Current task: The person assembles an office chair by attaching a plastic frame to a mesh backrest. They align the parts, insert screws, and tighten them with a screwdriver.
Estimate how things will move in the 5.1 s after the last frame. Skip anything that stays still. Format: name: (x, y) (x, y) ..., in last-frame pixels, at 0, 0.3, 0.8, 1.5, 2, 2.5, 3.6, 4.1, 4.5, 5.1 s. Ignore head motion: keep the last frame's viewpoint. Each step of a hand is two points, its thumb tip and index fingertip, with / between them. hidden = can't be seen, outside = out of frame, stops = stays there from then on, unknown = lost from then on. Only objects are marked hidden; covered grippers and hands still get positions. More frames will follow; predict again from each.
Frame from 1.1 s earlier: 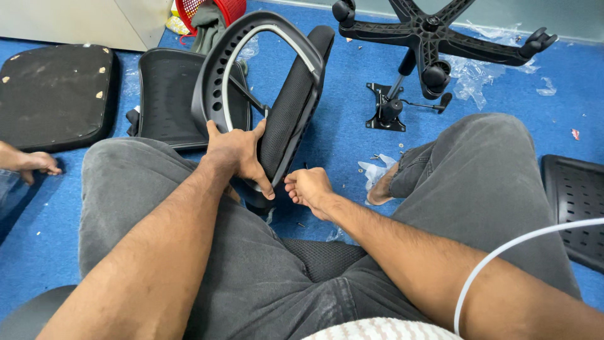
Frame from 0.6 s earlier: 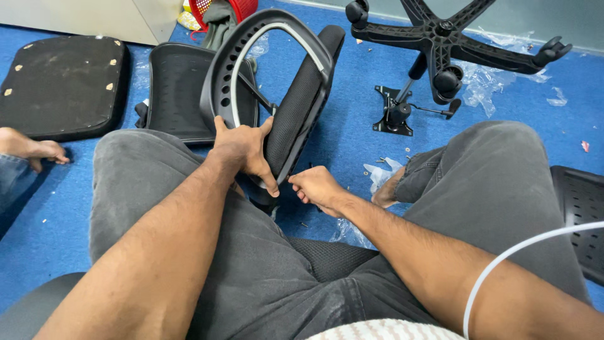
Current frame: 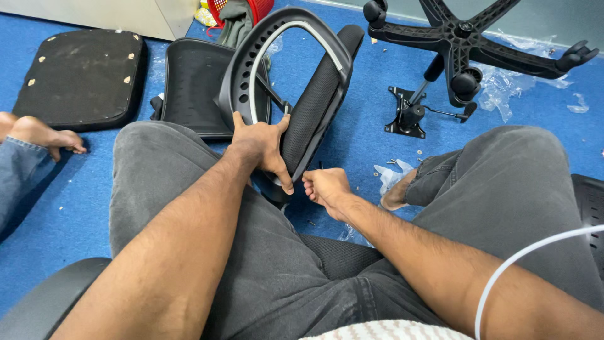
black mesh chair part with plastic frame: (304, 102) (305, 102) (305, 101) (306, 103) (303, 92) (285, 119) (272, 108) (282, 101) (277, 99) (277, 98)
black-handled screwdriver: hidden hidden hidden (326, 194) (333, 190) (337, 188) (345, 153) (336, 168) (311, 186) (305, 188)
left hand: (285, 196)/(285, 116) (285, 196)/(286, 116) (284, 196)/(284, 115) (282, 197)/(282, 116) (324, 127)/(294, 103) (294, 124)/(270, 105) (283, 124)/(249, 92) (276, 155)/(250, 99) (278, 154)/(250, 109) (278, 156)/(250, 112)
right hand: (305, 174)/(305, 182) (303, 176)/(305, 184) (303, 175)/(303, 181) (324, 147)/(322, 159) (292, 156)/(302, 159) (337, 195)/(345, 198) (343, 155)/(346, 165) (345, 175)/(346, 170) (323, 194)/(322, 188) (314, 194)/(312, 194)

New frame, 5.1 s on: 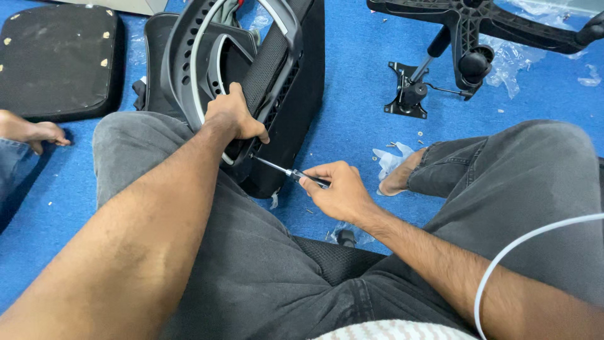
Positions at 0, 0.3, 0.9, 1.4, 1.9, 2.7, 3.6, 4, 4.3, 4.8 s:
black-handled screwdriver: (294, 174) (295, 173) (298, 173) (297, 168) (300, 168) (301, 177) (300, 162) (299, 169) stops
right hand: (303, 181)/(302, 180) (305, 185)/(306, 169) (304, 185)/(306, 191) (304, 187)/(310, 177) (312, 183)/(318, 174) (307, 182)/(316, 195) (308, 178)/(314, 172) (311, 173)/(315, 176) (313, 169)/(317, 181) (307, 177)/(312, 171)

